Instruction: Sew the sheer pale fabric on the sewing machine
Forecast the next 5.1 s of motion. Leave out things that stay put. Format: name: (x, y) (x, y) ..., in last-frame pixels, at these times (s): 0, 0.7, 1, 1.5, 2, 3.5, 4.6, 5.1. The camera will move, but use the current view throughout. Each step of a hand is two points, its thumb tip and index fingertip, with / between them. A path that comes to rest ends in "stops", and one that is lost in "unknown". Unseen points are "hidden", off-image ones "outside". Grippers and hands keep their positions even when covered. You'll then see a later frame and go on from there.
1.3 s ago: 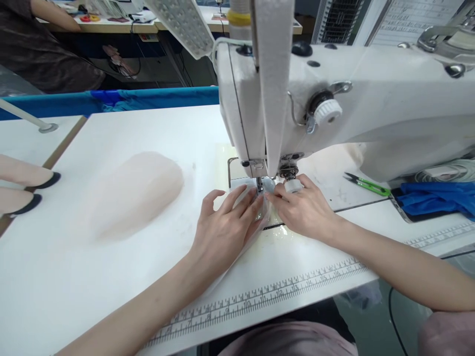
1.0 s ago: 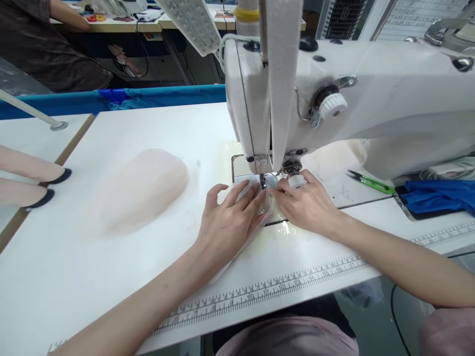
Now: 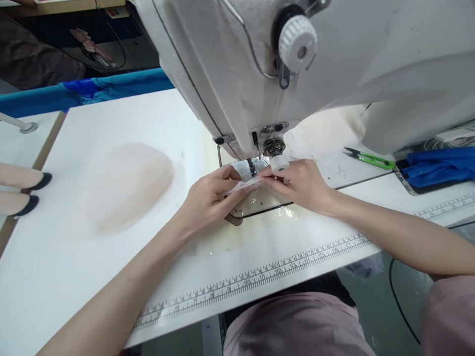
sheer pale fabric piece: (251, 182) (254, 194) (254, 192) (254, 183) (253, 181) (248, 180) (252, 179) (252, 178)
left hand: (251, 186)/(244, 204) (251, 212)/(263, 199) (248, 208)/(263, 196) (245, 194)/(257, 181) (247, 205)/(261, 191) (249, 198)/(242, 174) (241, 199)/(258, 184) (239, 199)/(259, 184)
right hand: (263, 177)/(260, 180) (269, 187)/(270, 197) (266, 186)/(268, 194) (270, 174)/(264, 181) (272, 183)/(259, 185) (269, 182)/(256, 182) (273, 183)/(261, 178) (268, 183)/(261, 177)

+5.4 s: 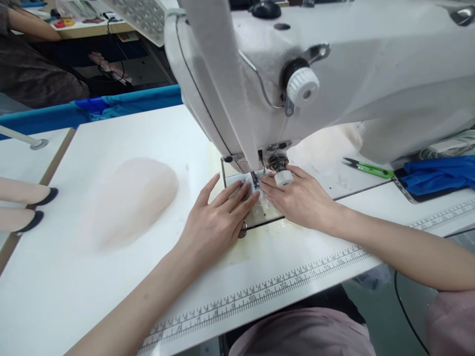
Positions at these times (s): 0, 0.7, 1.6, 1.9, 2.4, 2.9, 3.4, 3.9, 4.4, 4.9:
sheer pale fabric piece: (255, 187) (258, 187) (257, 188) (256, 188) (255, 189) (255, 187) (257, 185) (256, 229) (243, 224) (259, 239)
left hand: (243, 210)/(262, 195) (245, 214)/(264, 198) (243, 208)/(260, 192) (244, 210)/(258, 192) (248, 206)/(256, 190) (247, 200)/(257, 183) (245, 198)/(252, 183) (243, 222)/(244, 229) (234, 220)/(233, 235) (275, 304)/(243, 334)
right hand: (271, 193)/(262, 186) (279, 194)/(267, 199) (279, 192)/(266, 195) (280, 191)/(266, 197) (278, 192)/(267, 196) (275, 188)/(264, 188) (275, 188)/(271, 187) (278, 235)/(272, 222) (276, 241)/(263, 219) (264, 210)/(260, 213)

